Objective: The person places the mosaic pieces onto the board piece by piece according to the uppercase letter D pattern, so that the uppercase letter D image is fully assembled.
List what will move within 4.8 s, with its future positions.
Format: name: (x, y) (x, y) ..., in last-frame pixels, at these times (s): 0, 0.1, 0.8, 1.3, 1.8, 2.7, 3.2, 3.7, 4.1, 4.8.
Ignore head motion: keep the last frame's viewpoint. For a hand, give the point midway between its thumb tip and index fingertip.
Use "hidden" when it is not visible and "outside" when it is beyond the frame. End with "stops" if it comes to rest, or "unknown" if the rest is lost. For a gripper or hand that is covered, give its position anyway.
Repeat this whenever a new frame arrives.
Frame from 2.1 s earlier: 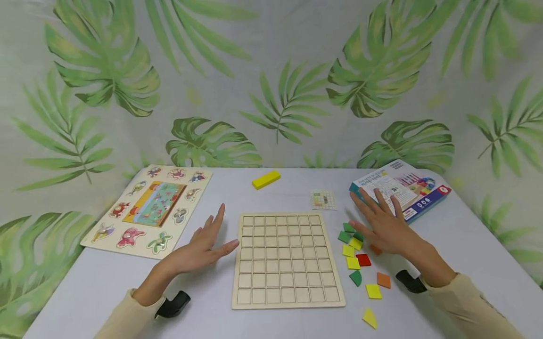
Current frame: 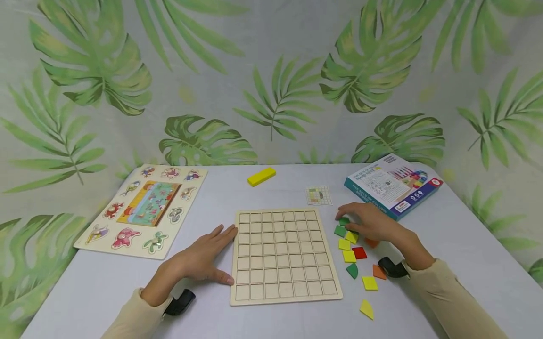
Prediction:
green square tile: (344, 221) (344, 221) (344, 221) (340, 216) (317, 214) (275, 217) (260, 224) (256, 227) stops
right hand: (343, 223) (343, 223) (344, 223) (340, 218) (317, 215) (277, 220) (263, 226) (258, 229) (262, 228) (283, 223)

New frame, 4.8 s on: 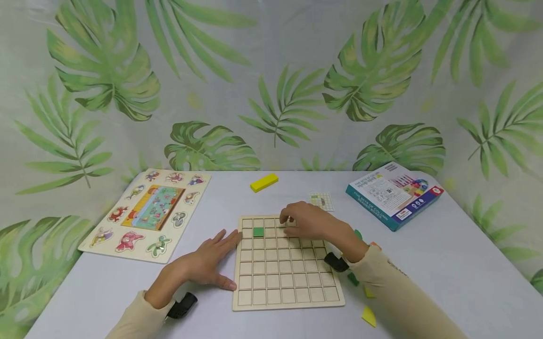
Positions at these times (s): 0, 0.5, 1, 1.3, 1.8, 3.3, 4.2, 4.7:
green square tile: (342, 237) (342, 237) (342, 237) (342, 237) (342, 237) (333, 229) (294, 226) (275, 229)
right hand: (286, 228) (322, 224) (340, 226) (342, 231) (342, 238) (334, 231) (297, 228) (277, 231)

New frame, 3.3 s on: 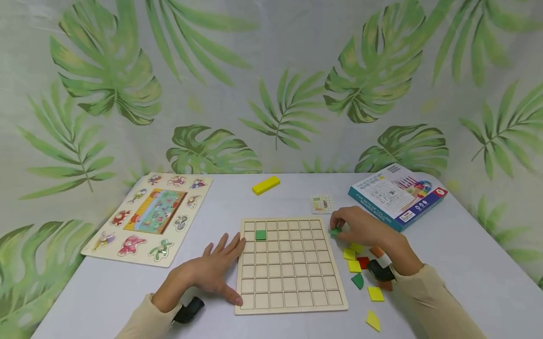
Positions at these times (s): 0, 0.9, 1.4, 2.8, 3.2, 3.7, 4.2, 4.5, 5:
green square tile: (335, 232) (296, 229) (277, 232) (271, 234) stops
right hand: (337, 233) (299, 231) (279, 234) (275, 235) (288, 234) (314, 235) (339, 243) (352, 247) (355, 248)

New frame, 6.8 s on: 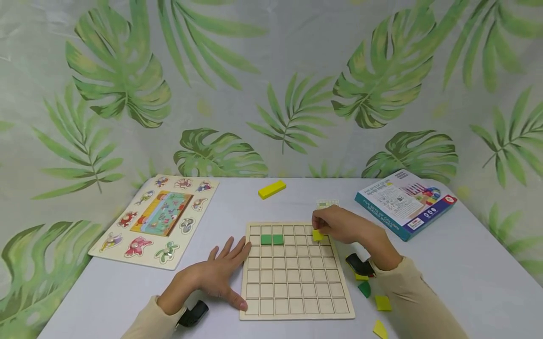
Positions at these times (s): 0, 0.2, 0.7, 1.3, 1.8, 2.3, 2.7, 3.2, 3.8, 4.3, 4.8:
yellow square tile: (317, 235) (311, 234) (296, 234) (290, 237) stops
right hand: (320, 229) (313, 230) (299, 230) (293, 232) (292, 236) (292, 240) (293, 239) (305, 234) (347, 240) (372, 246) (374, 250)

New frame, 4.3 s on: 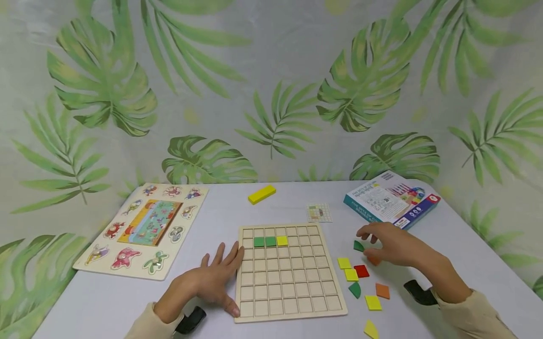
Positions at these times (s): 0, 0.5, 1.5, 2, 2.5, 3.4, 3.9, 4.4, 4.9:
yellow square tile: (344, 263) (344, 263) (344, 263) (344, 263) (344, 262) (344, 257) (332, 249) (303, 240) (281, 241)
right hand: (361, 246) (362, 250) (371, 259) (354, 260) (348, 263) (347, 258) (337, 248) (306, 239) (285, 239)

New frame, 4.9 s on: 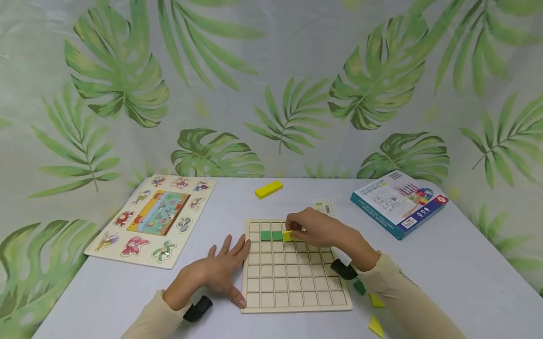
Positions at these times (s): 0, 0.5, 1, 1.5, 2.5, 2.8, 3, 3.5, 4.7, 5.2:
yellow square tile: (288, 236) (274, 239) (266, 243) stops
yellow square tile: (357, 272) (357, 272) (357, 272) (357, 272) (357, 272) (357, 272) (357, 272) (357, 272) (354, 265) (333, 257)
right hand: (292, 235) (278, 235) (271, 240) (272, 245) (285, 248) (312, 253) (325, 258) (347, 265) (351, 269) (332, 259)

